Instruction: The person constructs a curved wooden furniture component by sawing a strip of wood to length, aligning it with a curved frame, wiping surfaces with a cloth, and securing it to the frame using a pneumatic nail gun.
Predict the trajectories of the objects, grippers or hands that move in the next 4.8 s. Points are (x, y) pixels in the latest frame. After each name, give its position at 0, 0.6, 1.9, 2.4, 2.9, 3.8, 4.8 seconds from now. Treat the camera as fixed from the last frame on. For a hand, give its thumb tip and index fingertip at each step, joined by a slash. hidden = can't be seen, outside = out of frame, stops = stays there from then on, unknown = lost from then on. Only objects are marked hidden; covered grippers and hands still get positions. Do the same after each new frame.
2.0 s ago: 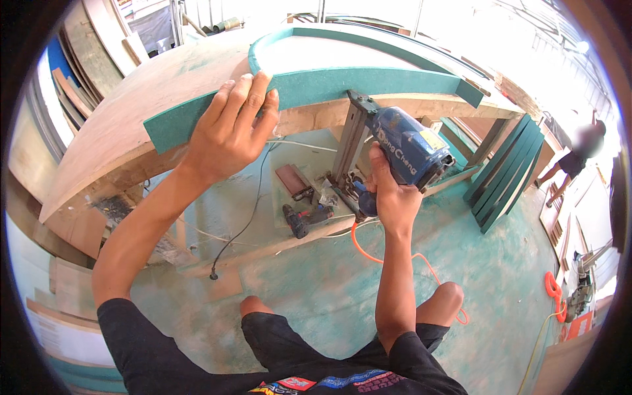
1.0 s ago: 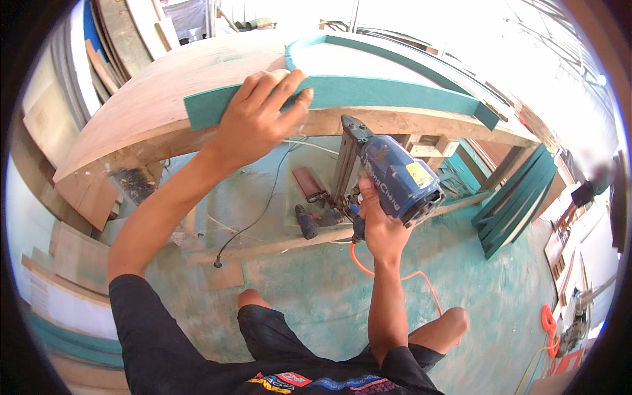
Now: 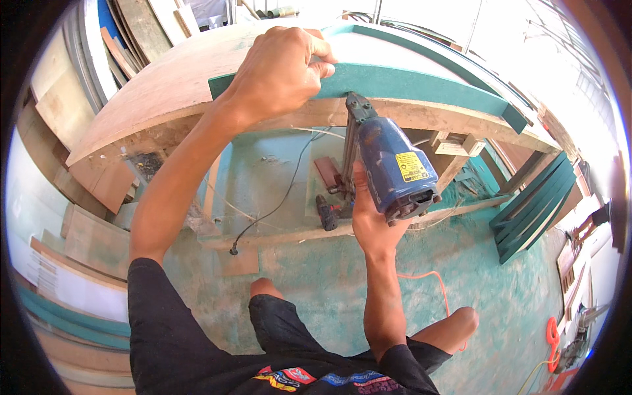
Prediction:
blue pneumatic nail gun: (389, 166) (402, 168) (403, 198) (372, 154) (368, 136) (376, 132) (377, 138)
arched plywood panel with teal edging: (400, 61) (403, 55) (401, 53) (393, 46) (373, 47) (377, 53) (379, 51)
left hand: (325, 67)/(326, 58) (311, 77)/(282, 72) (301, 73)/(274, 69) (270, 74)/(246, 75) (245, 90)/(235, 99) (318, 32)/(316, 34) (317, 33)/(317, 34)
right hand: (348, 175)/(372, 162) (370, 180)/(394, 166) (380, 206)/(381, 199) (374, 174)/(378, 114) (390, 140)/(376, 102) (396, 134)/(378, 96) (398, 133)/(388, 110)

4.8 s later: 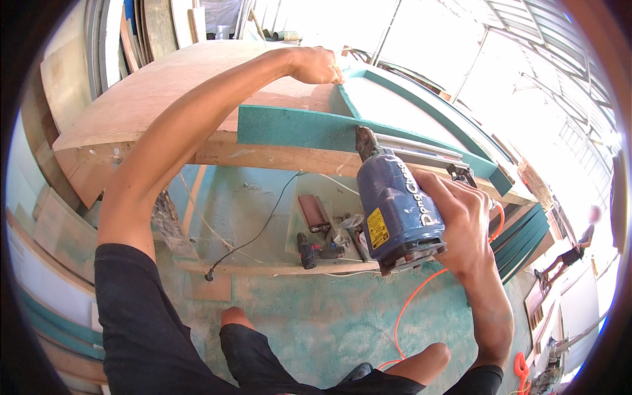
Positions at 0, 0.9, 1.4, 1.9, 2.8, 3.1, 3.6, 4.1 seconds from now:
blue pneumatic nail gun: (398, 205) (399, 269) (436, 280) (395, 281) (466, 306) (535, 261) (513, 204) (503, 198)
arched plywood panel with teal edging: (395, 109) (400, 114) (405, 118) (434, 136) (411, 134) (397, 136) (414, 124) (417, 130)
left hand: (342, 79)/(339, 79) (338, 79)/(338, 79) (361, 26)/(343, 34) (422, 145)/(397, 128) (413, 149)/(390, 150) (394, 140)/(371, 162) (466, 168)/(452, 174) (459, 168)/(449, 175)
right hand: (416, 203)/(413, 182) (412, 275)/(414, 248) (421, 289)/(429, 278) (388, 289)/(390, 291) (464, 312)/(463, 314) (536, 255)/(532, 265) (512, 193)/(508, 208) (501, 190)/(499, 204)

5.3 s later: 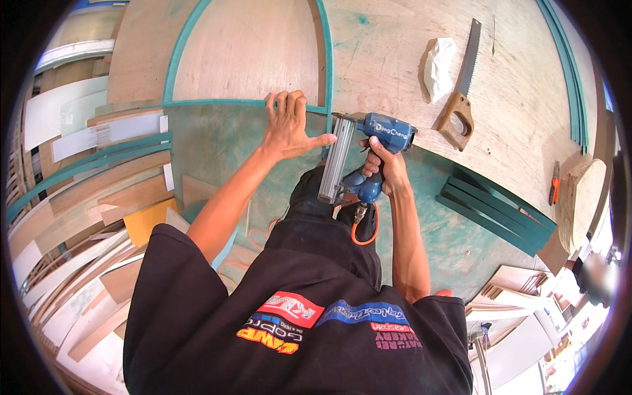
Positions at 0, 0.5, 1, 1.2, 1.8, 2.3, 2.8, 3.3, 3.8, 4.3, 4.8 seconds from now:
blue pneumatic nail gun: (373, 143) (374, 144) (373, 145) (374, 145) (376, 146) (516, 152) (511, 135) (506, 149) stops
arched plywood panel with teal edging: (255, 54) (254, 56) (254, 58) (251, 53) (250, 38) (243, 52) (254, 42) (258, 40) (244, 14) outside outside
left hand: (334, 144)/(305, 102) (333, 144)/(304, 102) (335, 144)/(304, 103) (335, 142)/(303, 101) (332, 135)/(302, 91) (327, 130)/(298, 94) (191, 90)/(203, 103) (217, 85)/(217, 88) (120, 98)/(143, 75) unknown
right hand: (372, 137)/(364, 145) (372, 136)/(363, 145) (372, 136)/(366, 148) (373, 134)/(367, 147) (375, 129)/(368, 138) (512, 150)/(510, 149) (499, 138)/(519, 129) (347, 124)/(357, 117) (378, 122)/(375, 122) (367, 109)/(370, 114) (440, 117)/(456, 109)

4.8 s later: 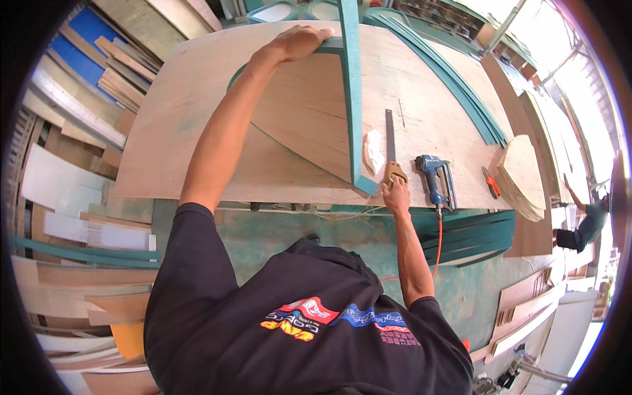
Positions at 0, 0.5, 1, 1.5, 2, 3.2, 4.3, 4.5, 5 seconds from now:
arched plywood panel with teal edging: (306, 114) (297, 114) (273, 125) (240, 123) (234, 122) (188, 144) (214, 154) (197, 156) (193, 145)
hand saw with wooden handle: (392, 158) (399, 157) (431, 169) (354, 227) (287, 273) (190, 258) (161, 271) (164, 270) (172, 263)
left hand: (326, 30)/(321, 39) (308, 36)/(293, 57) (289, 53)/(261, 80) (215, 62)/(224, 54) (206, 52)/(223, 66) (152, 120)/(185, 98) (219, 127)/(244, 107) (201, 159)/(247, 114) (198, 148)/(247, 102)
right hand: (383, 185)/(392, 175) (398, 180)/(404, 179) (421, 200)/(419, 196) (344, 262)/(345, 255) (288, 292)/(290, 283) (205, 270)/(210, 273) (180, 273)/(183, 275) (179, 275)/(182, 277) (190, 272)/(191, 275)

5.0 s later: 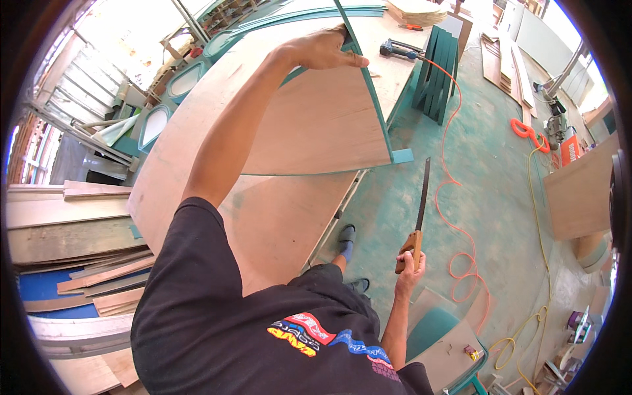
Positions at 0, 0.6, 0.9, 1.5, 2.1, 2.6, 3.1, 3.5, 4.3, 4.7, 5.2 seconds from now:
arched plywood panel with teal edging: (318, 123) (311, 133) (307, 139) (335, 136) (280, 157) (299, 125) (309, 137) (312, 173) (303, 177) (308, 180) (320, 172)
hand saw with wooden handle: (420, 223) (413, 226) (402, 226) (377, 221) (376, 196) (368, 192) (370, 190) (369, 182) (376, 177) (385, 177) (393, 179)
left hand: (368, 65)/(344, 37) (354, 64)/(328, 61) (349, 84)/(326, 65) (400, 104)/(385, 75) (271, 95)/(247, 94) (301, 79)/(277, 69) (309, 77)/(265, 68) (312, 64)/(278, 71) (301, 68)/(262, 64) (313, 55)/(275, 64) (319, 63)/(275, 68)
right hand: (409, 251)/(411, 252) (405, 258)/(407, 258) (395, 256)/(398, 257) (370, 250)/(375, 255) (379, 233)/(387, 232) (375, 223)/(382, 223) (384, 217)/(390, 216) (383, 209)/(389, 207) (392, 200)/(396, 196) (401, 196)/(404, 192) (411, 198)/(418, 198)

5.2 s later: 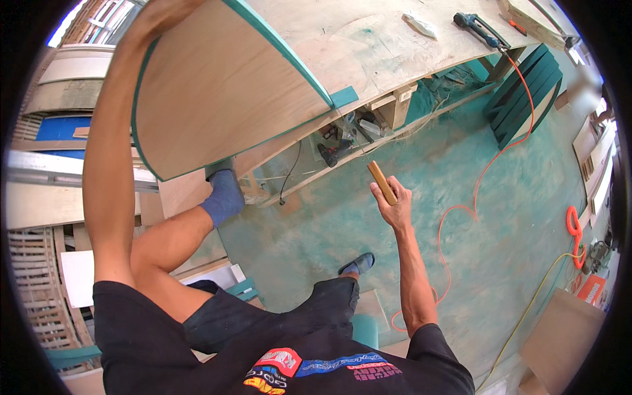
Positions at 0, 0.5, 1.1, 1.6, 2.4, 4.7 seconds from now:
arched plywood panel with teal edging: (222, 94) (215, 82) (185, 103) (185, 108) (220, 83) hidden
hand saw with wooden handle: (362, 150) (355, 153) (341, 127) (345, 136) (341, 125) (358, 161)
left hand: outside (192, 2)/outside (221, 162)/(223, 159) (231, 170)/(224, 161) (219, 109)/(216, 90) unknown
right hand: (371, 184)/(383, 191) (366, 183)/(374, 185) (353, 164)/(362, 170) (354, 171)/(362, 174) (353, 166)/(356, 161) (369, 198)/(372, 197)

